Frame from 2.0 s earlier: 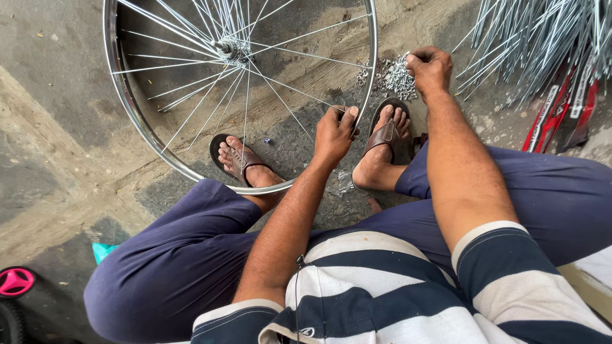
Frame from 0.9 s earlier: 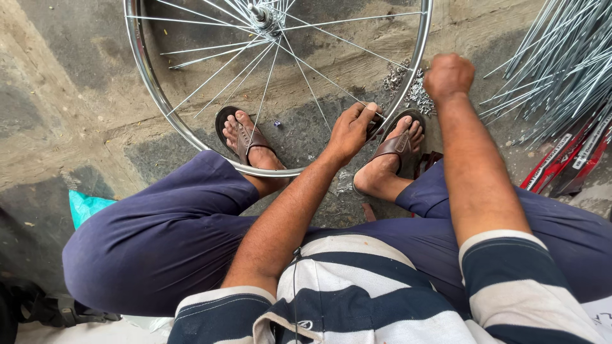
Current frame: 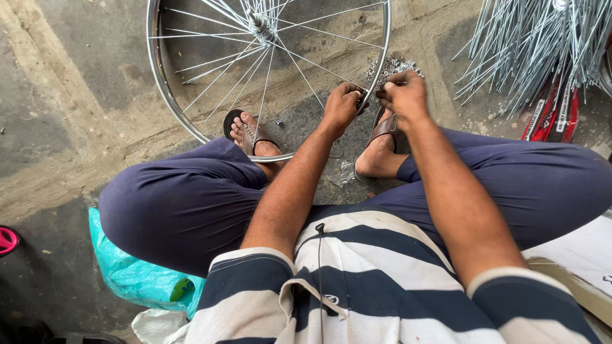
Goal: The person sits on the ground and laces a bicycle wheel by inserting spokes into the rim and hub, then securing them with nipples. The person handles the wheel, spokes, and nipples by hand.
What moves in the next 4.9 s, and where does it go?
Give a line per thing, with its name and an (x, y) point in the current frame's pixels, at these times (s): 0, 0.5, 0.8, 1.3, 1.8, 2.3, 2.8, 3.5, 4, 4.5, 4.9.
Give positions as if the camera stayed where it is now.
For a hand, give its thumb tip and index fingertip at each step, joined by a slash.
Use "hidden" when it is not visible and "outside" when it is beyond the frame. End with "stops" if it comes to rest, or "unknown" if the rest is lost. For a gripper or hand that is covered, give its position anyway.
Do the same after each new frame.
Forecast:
spoked bicycle wheel: (267, 36) (268, 39) (263, 38) (263, 40) (264, 41) (267, 37) (271, 34) (262, 46) (264, 63) (263, 59) (249, 32)
left hand: (357, 93)/(362, 92) (358, 97)/(359, 86) (360, 93)/(358, 85) (362, 93)/(360, 88) (365, 94)/(362, 89) (366, 85)/(364, 78) (370, 85)/(366, 84) (344, 103)/(341, 103) (353, 92)/(347, 91) (353, 91)/(347, 92) (349, 89)/(334, 82)
right hand: (388, 85)/(390, 79) (378, 84)/(379, 77) (375, 85)/(376, 77) (376, 84)/(376, 76) (377, 86)/(378, 76) (381, 78)/(385, 70) (381, 77)/(385, 71) (384, 77)/(386, 71) (365, 109)/(374, 98) (366, 107)/(374, 97) (350, 102)/(353, 95)

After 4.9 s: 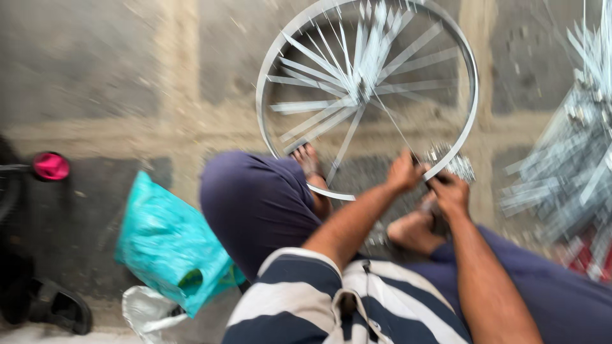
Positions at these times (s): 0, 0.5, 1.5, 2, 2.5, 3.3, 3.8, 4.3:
spoked bicycle wheel: (365, 94) (369, 97) (371, 96) stops
left hand: (426, 168)/(413, 157) (430, 171)/(419, 160) (435, 168)/(419, 160) (436, 168)/(423, 158) (437, 169)/(428, 159) (436, 165)/(422, 159) (404, 157)/(401, 151) (352, 141)/(349, 137)
right hand: (428, 177)/(431, 173) (431, 179)/(432, 171) (433, 176)/(434, 168) (433, 175)/(434, 168) (434, 174)/(436, 167) (446, 167)/(440, 166) (435, 173)/(444, 172) (438, 165)/(447, 167)

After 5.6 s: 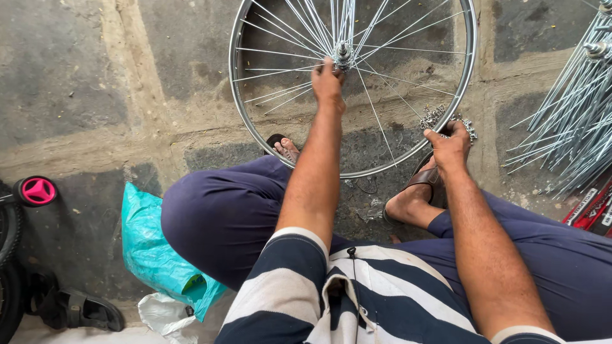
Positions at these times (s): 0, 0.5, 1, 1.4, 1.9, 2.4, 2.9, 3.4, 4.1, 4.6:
spoked bicycle wheel: (348, 57) (339, 66) (343, 65) (346, 69) (350, 64) (356, 68) (353, 66) (346, 65) (343, 64) (343, 82)
left hand: (330, 59)/(330, 63) (306, 66)/(309, 67) (315, 105)/(307, 101) (300, 105)/(290, 109) (369, 142)/(373, 148) (403, 128)/(411, 133) (418, 141)/(413, 149) (414, 140)/(411, 151) (416, 145)/(410, 150) (411, 141)/(408, 146)
right hand: (426, 133)/(441, 129) (423, 130)/(433, 126) (423, 126)/(433, 122) (428, 131)/(438, 124) (429, 127)/(440, 123) (430, 127)/(443, 121) (473, 99)/(473, 98) (428, 142)/(434, 143) (469, 116)/(464, 115) (468, 107)/(470, 111)

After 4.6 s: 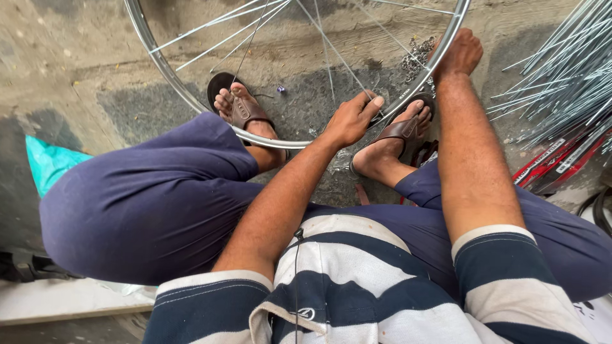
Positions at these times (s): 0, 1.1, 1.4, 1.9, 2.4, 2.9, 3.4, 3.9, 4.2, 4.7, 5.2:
spoked bicycle wheel: (295, 11) (287, 19) (283, 11) (287, 15) outside outside outside outside outside outside (289, 16)
left hand: (380, 100)/(376, 102) (388, 93)/(380, 103) (389, 93)/(388, 99) (396, 117)/(397, 109) (380, 101)/(380, 94) (383, 101)/(383, 94) (392, 100)/(391, 90) (392, 104)/(394, 95) (395, 106)/(398, 96) (381, 104)/(403, 100) (392, 95)/(390, 97)
right hand: (449, 44)/(451, 48) (410, 130)/(411, 123) (415, 119)/(416, 117) (410, 110)/(412, 109) (393, 95)/(388, 97) (400, 103)/(396, 92) (399, 107)/(399, 98) (402, 108)/(401, 100) (404, 108)/(405, 101) (405, 112)/(414, 108) (407, 125)/(407, 117)

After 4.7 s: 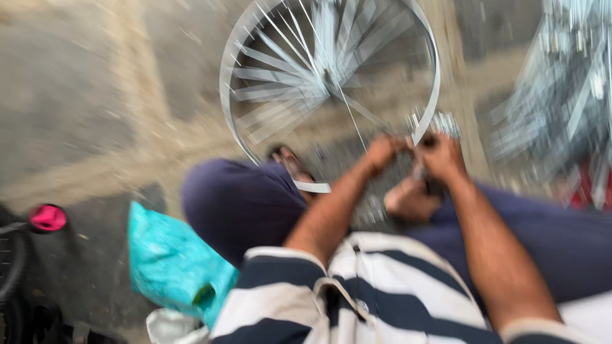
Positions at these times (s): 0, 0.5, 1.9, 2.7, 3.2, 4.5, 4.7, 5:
spoked bicycle wheel: (329, 84) (321, 95) (325, 97) (325, 89) (326, 85) (324, 81) (325, 79) (325, 76)
left hand: (395, 152)/(412, 147) (401, 137)/(400, 141) (406, 143)/(406, 145) (404, 145)/(396, 148) stops
right hand: (412, 144)/(419, 143) (416, 157)/(415, 150) (409, 151)/(411, 148) (415, 154)/(414, 146) (420, 117)/(423, 112) (454, 112)/(452, 117) (443, 112)/(445, 114) (448, 98)/(445, 99)

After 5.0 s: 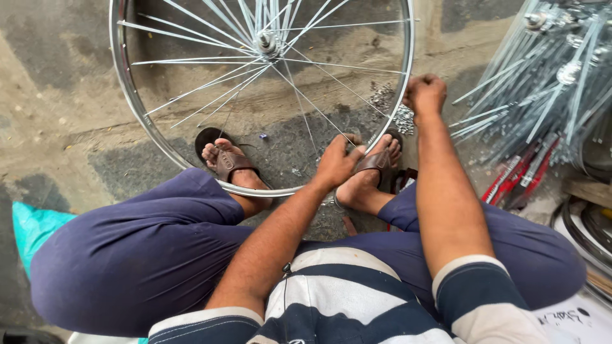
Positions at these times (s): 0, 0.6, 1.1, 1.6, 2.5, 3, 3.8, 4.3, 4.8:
spoked bicycle wheel: (265, 46) (264, 57) (272, 62) (271, 95) (271, 97) (268, 52) (271, 53) (270, 51) (266, 52)
left hand: (361, 148)/(356, 144) (368, 145)/(361, 139) (328, 152)/(315, 128) (357, 145)/(353, 145) (361, 143)/(355, 149) (365, 141)/(356, 141) (368, 152)/(365, 149) (362, 148)/(347, 147) (356, 152)/(358, 142)
right hand: (413, 79)/(410, 80) (430, 120)/(433, 114) (400, 125)/(403, 118) (389, 149)/(394, 143) (370, 160)/(379, 157) (368, 155)/(371, 152) (369, 160)/(373, 153) (366, 159)/(370, 153) (362, 155)/(366, 148)

